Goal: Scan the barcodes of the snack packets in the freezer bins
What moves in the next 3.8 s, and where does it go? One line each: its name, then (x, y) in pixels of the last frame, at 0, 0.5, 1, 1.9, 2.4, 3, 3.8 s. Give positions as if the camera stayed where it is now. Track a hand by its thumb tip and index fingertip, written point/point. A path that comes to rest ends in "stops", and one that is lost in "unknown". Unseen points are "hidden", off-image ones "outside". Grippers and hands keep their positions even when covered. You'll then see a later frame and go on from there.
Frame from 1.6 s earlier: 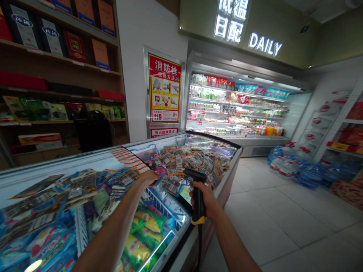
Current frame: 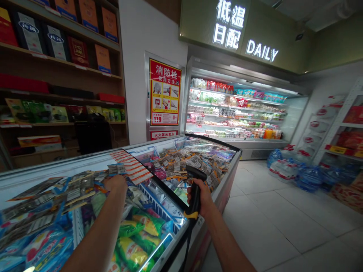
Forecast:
black and yellow barcode scanner: (195, 192) (197, 193) (196, 195) (191, 194) (191, 191) (198, 193) (202, 196)
orange-edged snack packet: hidden hidden hidden (174, 165) (172, 164) (123, 172) (127, 175)
right hand: (194, 178)/(190, 182) (196, 179)/(193, 183) (195, 179)/(191, 184) (189, 179)/(186, 183) (190, 175)/(189, 182) (197, 179)/(196, 186) (201, 181)/(199, 189)

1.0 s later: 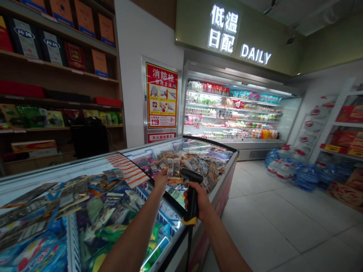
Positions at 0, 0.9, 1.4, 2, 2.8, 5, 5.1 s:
orange-edged snack packet: hidden (170, 168) (168, 166) (119, 176) (122, 179) hidden hidden
right hand: (190, 181)/(186, 186) (184, 181)/(182, 185) (185, 177)/(184, 184) (193, 180)/(192, 188) stops

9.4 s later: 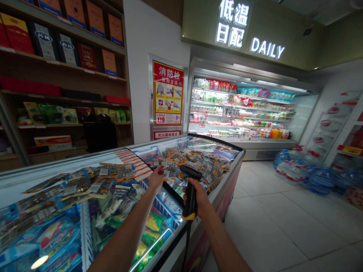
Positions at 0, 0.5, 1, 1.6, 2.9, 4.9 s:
black and yellow barcode scanner: (191, 193) (191, 193) (198, 191) (201, 192) (197, 193) (193, 187)
orange-edged snack packet: (164, 168) (163, 169) (127, 170) (121, 175) stops
left hand: (166, 175)/(165, 167) (158, 174)/(158, 165) (124, 174)/(124, 166) (164, 172)/(163, 166) (173, 172)/(171, 169) (175, 172)/(173, 167)
right hand: (190, 178)/(188, 184) (191, 178)/(189, 185) (197, 178)/(196, 185) (200, 179)/(198, 185) (197, 179)/(195, 187) (192, 175)/(192, 179)

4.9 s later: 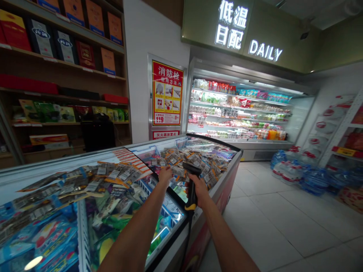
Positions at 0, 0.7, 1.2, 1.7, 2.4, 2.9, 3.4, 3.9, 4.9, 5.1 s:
black and yellow barcode scanner: (191, 186) (190, 192) (188, 192) (191, 190) (195, 190) (202, 191) (200, 190) (189, 193) stops
orange-edged snack packet: hidden (163, 164) (162, 164) (110, 167) (111, 175) stops
orange-edged snack packet: hidden hidden hidden hidden hidden hidden (175, 164) (168, 163) (142, 167) (123, 167)
left hand: (173, 171)/(172, 166) (159, 170)/(158, 166) (158, 170)/(157, 166) (122, 165)/(120, 163) (134, 171)/(137, 170) (186, 181)/(182, 175) (175, 168)/(175, 165) (164, 167)/(164, 165) (139, 166)/(137, 162) (137, 170)/(139, 164)
right hand: (190, 174)/(190, 178) (189, 178)/(187, 185) (187, 178)/(185, 185) (190, 177)/(188, 182) (195, 177)/(193, 182) (202, 178)/(199, 184) (199, 176)/(197, 183) (189, 179)/(185, 185) (189, 179)/(187, 184) (190, 179)/(188, 185)

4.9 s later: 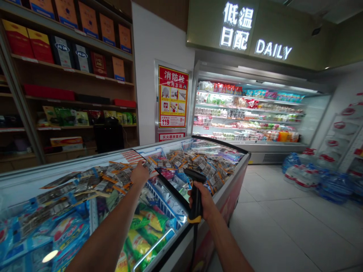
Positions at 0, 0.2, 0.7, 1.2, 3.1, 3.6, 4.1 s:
black and yellow barcode scanner: (196, 195) (197, 195) (198, 193) (205, 193) (193, 192) (196, 191) (198, 188)
orange-edged snack packet: (149, 168) (131, 168) (121, 168) (127, 169) hidden hidden hidden
orange-edged snack packet: hidden hidden hidden hidden (129, 172) (119, 172) (127, 172)
left hand: (146, 167)/(144, 163) (144, 170)/(146, 165) (138, 172)/(138, 170) (179, 164)/(180, 161) (150, 174)/(154, 169) (146, 171)/(149, 170) unknown
right hand: (195, 181)/(193, 186) (195, 181)/(194, 186) (196, 180)/(195, 186) (202, 178)/(201, 184) (192, 178)/(190, 184) (195, 178)/(193, 183) (196, 176)/(196, 182)

